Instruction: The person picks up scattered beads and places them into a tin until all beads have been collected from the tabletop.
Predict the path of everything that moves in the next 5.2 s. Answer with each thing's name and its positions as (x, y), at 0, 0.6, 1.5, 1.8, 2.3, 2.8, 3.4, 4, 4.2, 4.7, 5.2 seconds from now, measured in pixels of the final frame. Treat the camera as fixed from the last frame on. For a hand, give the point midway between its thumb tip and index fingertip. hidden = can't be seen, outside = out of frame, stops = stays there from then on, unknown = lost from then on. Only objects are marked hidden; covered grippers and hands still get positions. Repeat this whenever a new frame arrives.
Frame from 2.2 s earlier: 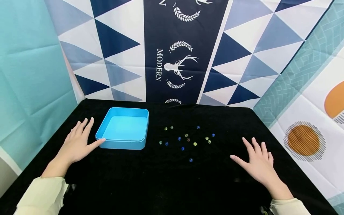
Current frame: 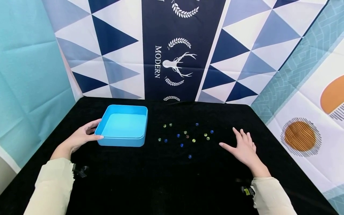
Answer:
blue glass bead: (212, 132) (212, 132) (212, 132) (212, 132) (212, 132) (212, 132) (212, 132) (214, 129) (215, 129) (212, 128) (206, 127)
right hand: (234, 135) (229, 133) (228, 131) (225, 131) (222, 130) (218, 130) (217, 132) (219, 130) (220, 130) (216, 129) (211, 127)

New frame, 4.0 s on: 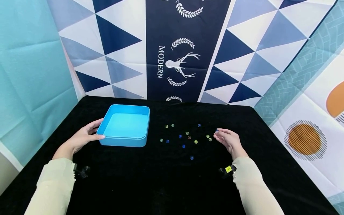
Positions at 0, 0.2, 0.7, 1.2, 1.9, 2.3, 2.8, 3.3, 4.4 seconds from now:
blue glass bead: (217, 131) (218, 131) (214, 129) (208, 129) (202, 126) (196, 126) (189, 127) (181, 127) (165, 128)
right hand: (222, 131) (222, 131) (219, 130) (214, 129) (207, 127) (201, 127) (194, 127) (186, 128) (170, 129)

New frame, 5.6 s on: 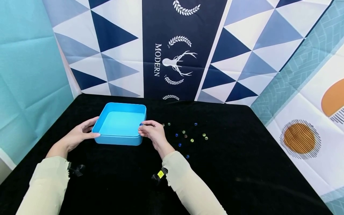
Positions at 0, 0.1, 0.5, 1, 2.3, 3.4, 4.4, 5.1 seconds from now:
blue glass bead: (141, 124) (140, 124) (137, 121) (132, 121) (110, 113) stops
right hand: (145, 125) (144, 125) (141, 121) (136, 121) (144, 131) (157, 141) (179, 142) (194, 142)

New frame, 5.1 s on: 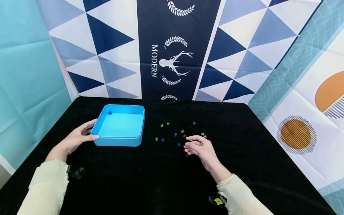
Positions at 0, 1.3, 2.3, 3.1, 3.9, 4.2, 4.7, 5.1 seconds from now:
yellow-green glass bead: (205, 137) hidden (205, 137) (204, 136) (194, 128) (190, 128) (179, 128) (171, 128)
right hand: (192, 141) (207, 134) (211, 136) (210, 136) (200, 129) (195, 129) (185, 128) (176, 128)

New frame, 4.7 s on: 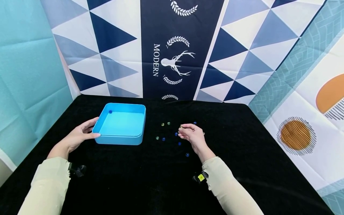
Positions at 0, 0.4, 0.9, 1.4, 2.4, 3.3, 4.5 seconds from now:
yellow-green glass bead: (181, 127) (172, 127) (159, 126) (148, 126) (135, 125) (103, 131) (103, 131)
right hand: (186, 128) (177, 128) (163, 127) (151, 127) (139, 126) (152, 132) (184, 136)

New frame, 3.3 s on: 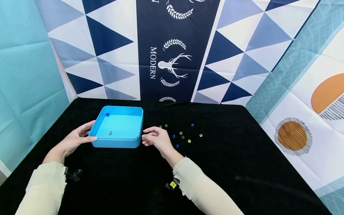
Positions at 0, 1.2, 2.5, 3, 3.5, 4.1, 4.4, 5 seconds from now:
yellow-green glass bead: (201, 135) (201, 135) (201, 135) (201, 135) (201, 135) (202, 132) (200, 132) (192, 129)
right hand: (149, 134) (181, 137) (202, 129) (206, 133) (206, 135) (206, 132) (204, 132) (197, 129)

